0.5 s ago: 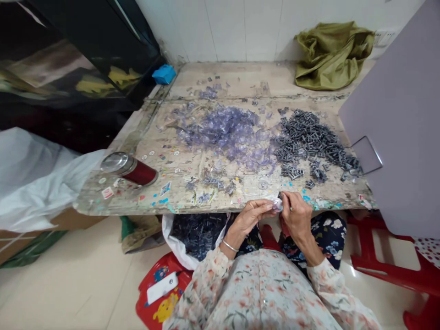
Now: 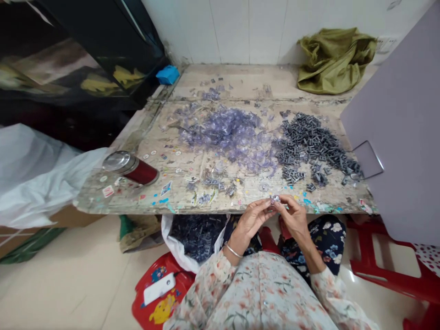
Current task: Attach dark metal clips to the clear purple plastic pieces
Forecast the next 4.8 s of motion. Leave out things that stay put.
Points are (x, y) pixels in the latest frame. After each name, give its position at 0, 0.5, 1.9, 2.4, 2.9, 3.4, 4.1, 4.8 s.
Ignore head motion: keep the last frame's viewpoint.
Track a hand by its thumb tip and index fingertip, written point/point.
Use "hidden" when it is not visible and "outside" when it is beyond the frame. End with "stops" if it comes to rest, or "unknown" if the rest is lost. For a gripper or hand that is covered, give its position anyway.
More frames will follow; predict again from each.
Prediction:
clear purple plastic piece: (274, 200) (276, 203) (269, 210) (270, 212) (276, 211) (278, 211) (276, 207) (275, 207)
dark metal clip: (276, 198) (277, 200) (283, 207) (286, 211) (279, 207) (279, 211) (277, 207) (275, 207)
left hand: (272, 203)/(272, 201) (273, 204)/(273, 201) (272, 207)/(271, 208) (274, 207)/(272, 210) (282, 212)/(279, 216) (280, 209)/(281, 212) (275, 212)/(283, 209) (272, 212)/(279, 207)
right hand: (279, 201)/(277, 198) (283, 206)/(279, 202) (287, 202)/(283, 199) (288, 203)/(285, 204) (284, 211)/(280, 209) (285, 222)/(278, 212) (281, 220)/(275, 210) (279, 219)/(274, 210)

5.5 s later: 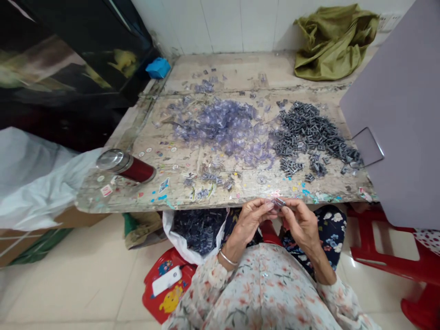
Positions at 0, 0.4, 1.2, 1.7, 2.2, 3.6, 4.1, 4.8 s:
clear purple plastic piece: (274, 207) (277, 207) (272, 208) (272, 210) (270, 211) (263, 194) stops
dark metal clip: (280, 203) (282, 202) (274, 207) (272, 210) (271, 211) (264, 194) stops
left hand: (275, 205)/(274, 206) (279, 210)/(279, 212) (276, 206)/(278, 207) (272, 207)/(276, 212) (272, 211)/(277, 216) (261, 198)/(266, 199) stops
right hand: (284, 209)/(281, 208) (288, 208)/(285, 206) (280, 219)/(272, 208) (277, 217)/(271, 201) (274, 218)/(271, 210) (268, 197)/(265, 199) stops

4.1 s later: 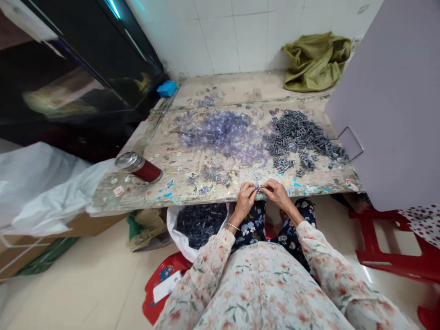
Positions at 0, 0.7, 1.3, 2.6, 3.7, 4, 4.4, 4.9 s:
clear purple plastic piece: (258, 188) (259, 188) (233, 182) stops
dark metal clip: (259, 188) (260, 188) (233, 182) stops
dark metal clip: hidden hidden hidden (275, 173) (260, 185) stops
left hand: (257, 190)/(260, 191) (257, 190)/(260, 191) (228, 183)/(231, 178) (257, 180)/(258, 186) (259, 184)/(261, 189) stops
right hand: (261, 189)/(262, 192) (261, 188)/(262, 191) (257, 177)/(254, 173) (277, 175)/(274, 175) (263, 193)/(256, 186) stops

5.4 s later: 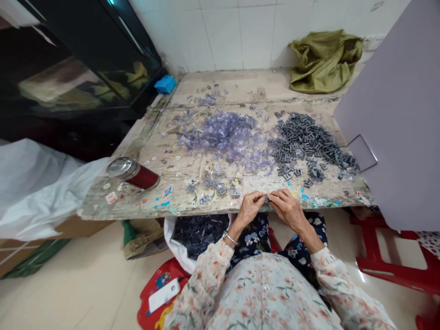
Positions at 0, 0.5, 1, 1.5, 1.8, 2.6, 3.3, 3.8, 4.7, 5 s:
clear purple plastic piece: (266, 198) (265, 197) (266, 198) (251, 193) (230, 189) hidden hidden hidden hidden hidden
dark metal clip: (267, 198) (266, 197) (266, 198) (252, 193) (231, 189) hidden hidden hidden hidden hidden
clear purple plastic piece: hidden hidden hidden hidden (266, 170) (272, 193) (267, 195) stops
dark metal clip: hidden hidden hidden hidden hidden (308, 182) (308, 182) (308, 186) (266, 194) (268, 194)
left hand: (267, 197)/(270, 200) (264, 200)/(269, 198) (263, 203)/(269, 198) (247, 194)/(252, 191) (225, 191)/(229, 183) (272, 195)/(274, 198) (270, 194)/(269, 196) (268, 194)/(268, 197) stops
right hand: (271, 203)/(264, 197) (270, 200)/(267, 199) (271, 200)/(266, 203) (269, 197)/(267, 195) (267, 175)/(264, 173) (276, 191)/(278, 200) (298, 189)/(296, 189) (303, 183)/(303, 184) (271, 201)/(264, 197) (271, 201)/(265, 196)

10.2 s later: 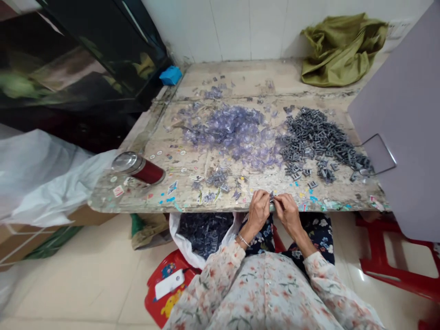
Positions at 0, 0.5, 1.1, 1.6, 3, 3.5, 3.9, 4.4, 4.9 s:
clear purple plastic piece: (271, 197) (229, 183) (227, 190) stops
dark metal clip: (272, 197) (229, 183) (227, 190) stops
clear purple plastic piece: hidden hidden (282, 181) (277, 193) (273, 196) (274, 195) (276, 200) stops
dark metal clip: (312, 184) (312, 184) (312, 184) (313, 183) (277, 197) (276, 196) (278, 200) stops
left hand: (269, 199)/(275, 200) (239, 185)/(244, 180) (271, 188)/(274, 187) (279, 192)/(278, 193) (275, 191)/(275, 194) (275, 193)/(275, 194) (277, 196)/(276, 202) (279, 199)/(278, 205) (279, 200)/(279, 204)
right hand: (276, 201)/(271, 201) (286, 178)/(283, 173) (283, 179)/(282, 174) (314, 188)/(308, 180) (282, 202)/(277, 198) (281, 202)/(272, 195) (283, 205)/(276, 201) (283, 207)/(277, 199) (279, 205)/(277, 198)

